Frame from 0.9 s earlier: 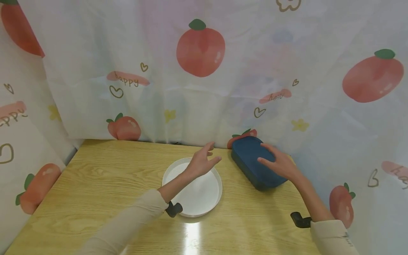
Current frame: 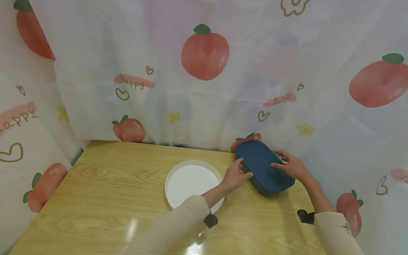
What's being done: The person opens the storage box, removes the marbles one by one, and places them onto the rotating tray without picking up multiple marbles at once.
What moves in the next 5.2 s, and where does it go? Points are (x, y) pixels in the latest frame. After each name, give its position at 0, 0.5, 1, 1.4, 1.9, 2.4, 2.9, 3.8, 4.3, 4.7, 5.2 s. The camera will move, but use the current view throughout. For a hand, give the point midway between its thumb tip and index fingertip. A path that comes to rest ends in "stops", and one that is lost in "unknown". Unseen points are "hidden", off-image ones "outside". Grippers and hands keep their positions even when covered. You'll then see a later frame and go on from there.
dark blue storage box: (262, 175) (262, 175) (264, 173) (263, 174) (262, 175) (261, 175) (259, 175) (257, 175) (256, 177) (257, 182) (257, 187)
dark blue box lid: (265, 166) (265, 166) (265, 165) (265, 166) (264, 167) (263, 168) (259, 166) (257, 166) (257, 169) (257, 173) (258, 179)
left hand: (254, 165) (256, 166) (256, 168) (256, 167) (254, 168) (253, 169) (249, 167) (245, 167) (245, 171) (245, 177) (244, 183)
right hand: (279, 157) (283, 162) (282, 164) (282, 165) (280, 166) (281, 167) (277, 167) (277, 168) (278, 170) (279, 174) (280, 179)

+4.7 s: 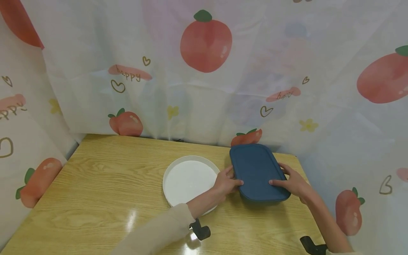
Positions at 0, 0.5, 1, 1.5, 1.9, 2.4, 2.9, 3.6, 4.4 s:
dark blue storage box: (258, 181) (259, 186) (257, 189) (255, 191) stops
dark blue box lid: (259, 172) (259, 178) (257, 183) (256, 186) stops
left hand: (245, 174) (245, 180) (243, 185) (241, 187) (239, 187) (239, 187) (243, 192) (243, 200) (243, 199)
right hand: (280, 172) (281, 177) (279, 182) (278, 185) (276, 186) (275, 187) (275, 188) (275, 188) (270, 189)

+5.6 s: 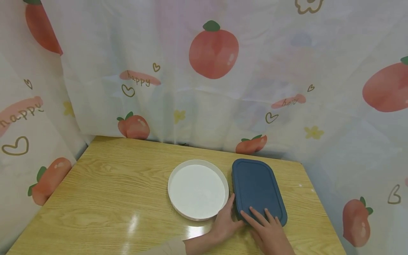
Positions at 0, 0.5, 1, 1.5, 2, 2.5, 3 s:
dark blue box lid: (259, 193) (259, 192) (259, 193) (259, 190) (265, 186) (277, 178) (288, 176)
right hand: (252, 220) (254, 220) (254, 219) (257, 216) (271, 207) (293, 193) (313, 183)

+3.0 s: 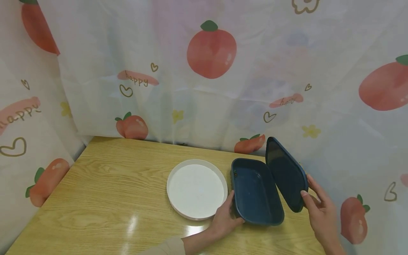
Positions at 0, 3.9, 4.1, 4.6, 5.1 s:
dark blue box lid: (286, 174) hidden hidden hidden (299, 199)

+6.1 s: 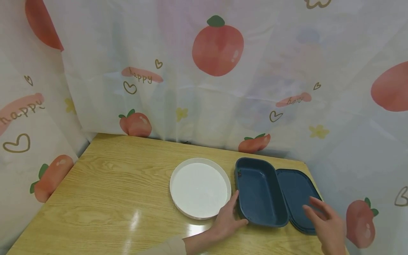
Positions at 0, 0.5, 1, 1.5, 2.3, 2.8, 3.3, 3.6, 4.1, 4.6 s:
left hand: (250, 204) (247, 202) (240, 196) (225, 205) (197, 206) (194, 209) stops
right hand: (314, 198) (298, 195) (284, 192) (274, 192) (267, 198) (256, 200) (250, 202) (249, 203) (248, 205) (248, 208)

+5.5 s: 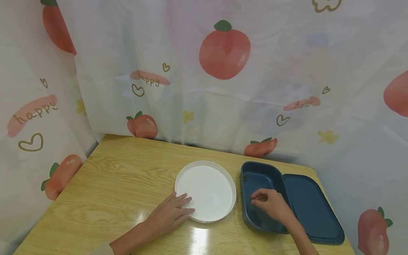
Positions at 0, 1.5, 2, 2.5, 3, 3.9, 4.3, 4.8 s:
small glass marble: (252, 200) (207, 184) (204, 185) stops
right hand: (257, 200) (214, 184) (211, 184) (210, 184) (211, 183) (230, 184) (251, 189) (257, 203)

